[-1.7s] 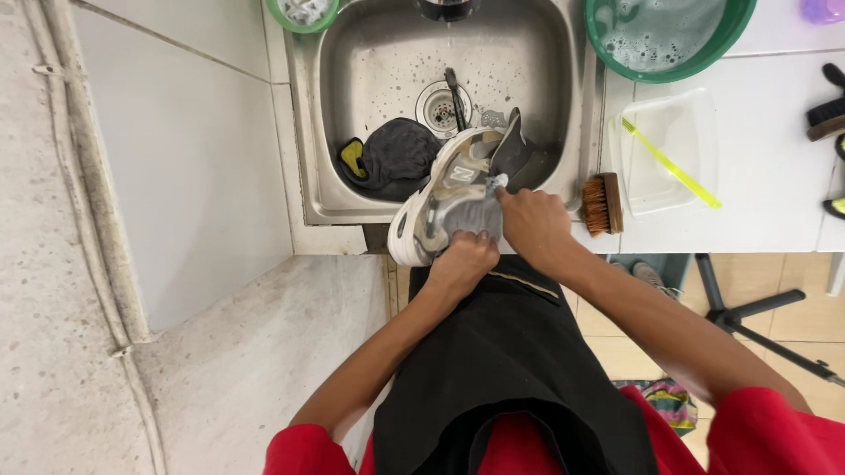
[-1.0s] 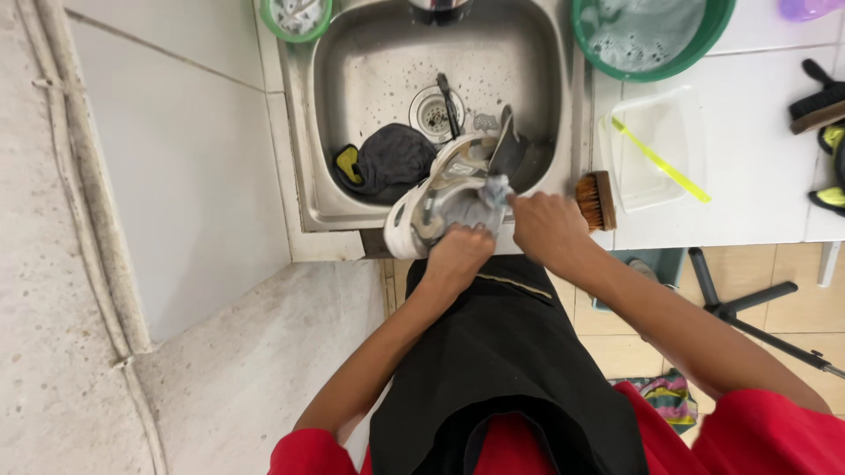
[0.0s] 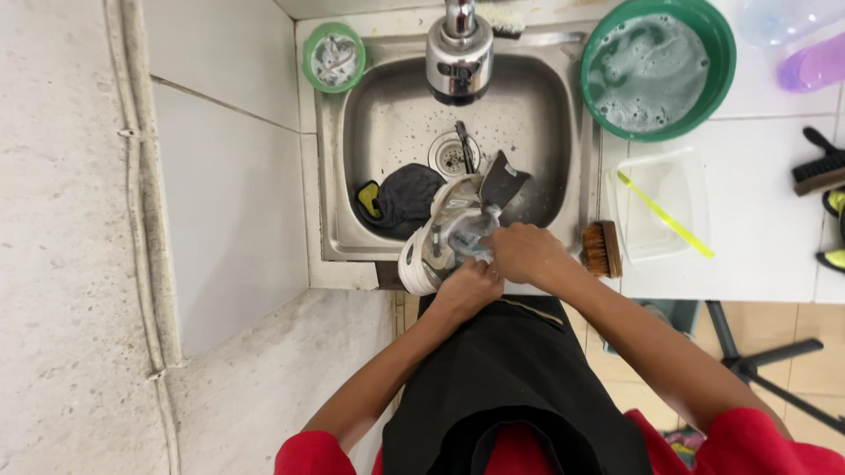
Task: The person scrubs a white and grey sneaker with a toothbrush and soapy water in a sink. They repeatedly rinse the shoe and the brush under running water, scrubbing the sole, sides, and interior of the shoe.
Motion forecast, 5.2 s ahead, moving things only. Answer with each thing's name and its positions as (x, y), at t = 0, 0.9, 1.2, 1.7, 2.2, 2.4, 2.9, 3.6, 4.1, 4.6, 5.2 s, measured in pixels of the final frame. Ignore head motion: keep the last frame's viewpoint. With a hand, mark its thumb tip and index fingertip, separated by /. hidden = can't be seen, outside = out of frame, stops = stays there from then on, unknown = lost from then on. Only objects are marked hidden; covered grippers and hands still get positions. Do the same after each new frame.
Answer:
white and grey sneaker: (452, 232) (431, 209) (439, 205) (446, 217) (447, 227) (466, 221) (451, 225) (491, 162) (488, 168) (484, 167) (467, 175)
light blue brush with white bristles: (475, 243) (411, 179) (413, 170) (476, 176) (456, 195) (477, 200) (534, 196) (635, 67) (632, 67) (561, 163) (431, 174)
grey and yellow cloth: (401, 199) (386, 182) (399, 176) (413, 192) (336, 235) stops
left hand: (492, 278)/(492, 289) (382, 224)/(381, 209) (377, 211)/(382, 197) (370, 235)/(366, 230) (389, 274)/(353, 252) (462, 277)/(458, 224) (462, 200)/(451, 239) (522, 220)/(526, 203) (522, 222)/(523, 194) (445, 171)/(456, 93) (430, 169)/(434, 115)
right hand: (495, 266)/(506, 270) (396, 225)/(419, 228) (401, 227)/(414, 219) (455, 229)/(474, 233) (452, 243)/(472, 241) (467, 250)/(491, 253) (534, 240)/(544, 232) (642, 123)/(636, 85) (625, 108)/(642, 77) (591, 214)/(592, 206) (434, 183)/(442, 195)

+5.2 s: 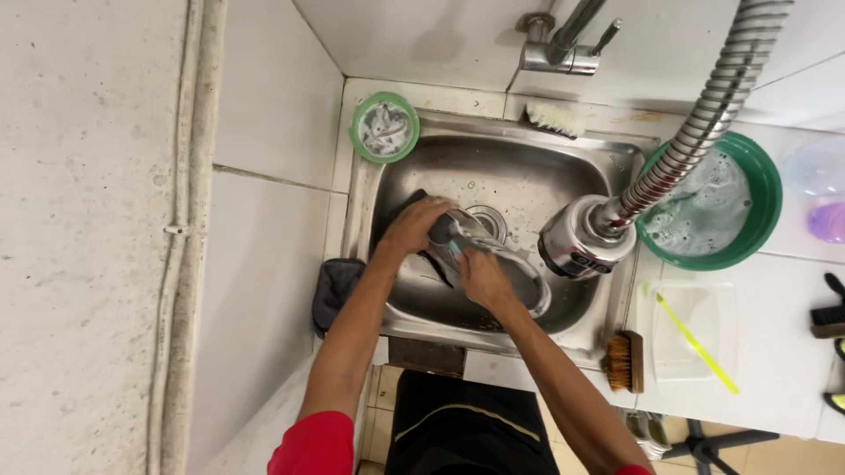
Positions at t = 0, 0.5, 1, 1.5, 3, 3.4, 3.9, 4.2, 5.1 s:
light blue brush with white bristles: (456, 248) (462, 250) (487, 255) (468, 271) (670, 221) (441, 230) (456, 251) (457, 270) (427, 247)
left hand: (462, 254)/(473, 198) (454, 269)/(469, 208) (455, 276)/(472, 204) (454, 268)/(469, 199) (431, 201)/(447, 192) (405, 215)/(437, 209) (408, 221)/(442, 216) (402, 226)/(436, 210) (401, 219)/(426, 217)
right hand: (458, 260)/(462, 270) (470, 263)/(471, 279) (504, 269)/(494, 284) (484, 302)/(492, 300) (661, 267)/(665, 241) (452, 281)/(445, 252) (461, 294)/(461, 266) (462, 308)/(461, 286) (438, 291)/(431, 259)

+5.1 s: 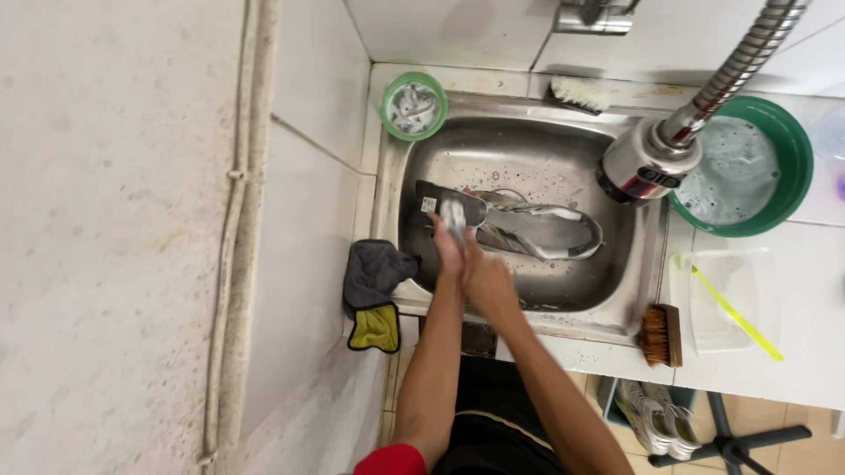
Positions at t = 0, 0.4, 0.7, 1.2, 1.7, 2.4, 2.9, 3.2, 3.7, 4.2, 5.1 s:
white and grey sneaker: (528, 230) (531, 235) (530, 232) (530, 238) (531, 241) (535, 239) (533, 241) (521, 237) (521, 246) (516, 243) (524, 245)
light blue brush with white bristles: (456, 224) (456, 209) (459, 205) (479, 218) (476, 244) (705, 193) (471, 217) (438, 199) (440, 217) (438, 218) (460, 219)
left hand: (429, 198)/(453, 197) (426, 204)/(467, 194) (427, 201)/(459, 197) (423, 206)/(453, 191) (447, 207)/(461, 204) (485, 196)/(488, 226) (425, 185)/(464, 179) (405, 199)/(439, 187) (414, 217)/(439, 206) (406, 206)/(443, 196) (415, 199)/(454, 197)
right hand: (468, 267)/(460, 238) (465, 252)/(459, 223) (463, 248)/(458, 217) (486, 258)/(484, 232) (486, 276)/(481, 256) (688, 234)/(697, 207) (487, 247)/(477, 224) (447, 285)/(445, 274) (450, 254)/(446, 227) (447, 265)/(447, 233) (458, 267)/(462, 229)

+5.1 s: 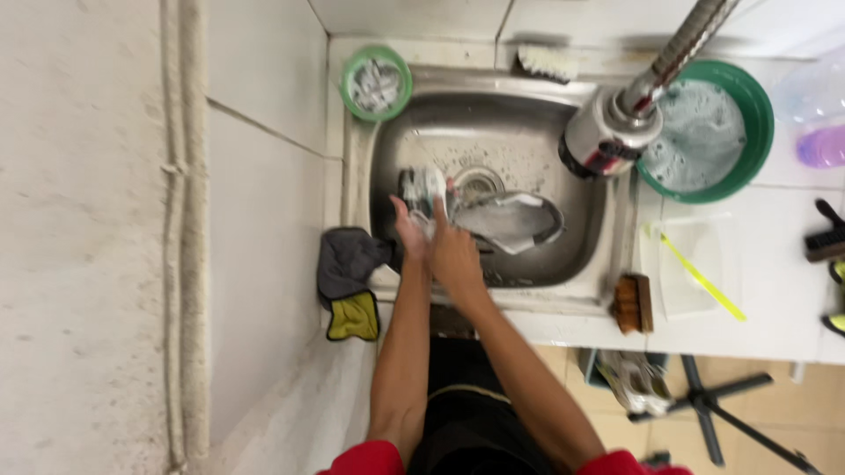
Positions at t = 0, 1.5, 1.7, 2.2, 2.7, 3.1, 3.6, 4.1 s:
white and grey sneaker: (502, 219) (485, 213) (484, 223) (488, 222) (501, 220) (497, 222) (493, 224) (498, 229)
light blue brush with white bristles: (436, 197) (456, 205) (522, 216) (573, 203) (696, 157) (680, 153) (471, 207) (440, 199)
left hand: (387, 179)/(428, 174) (395, 191)/(410, 180) (433, 172)/(414, 185) (432, 172)/(416, 191) (467, 197)/(460, 183) (473, 208)/(457, 188) (455, 210)/(451, 163) (447, 209)/(429, 176)
right hand: (437, 246)/(438, 207) (471, 227)/(459, 208) (538, 258)/(520, 238) (582, 239)/(565, 223) (676, 206)/(689, 177) (673, 213)/(680, 168) (493, 244)/(480, 221) (460, 237)/(446, 205)

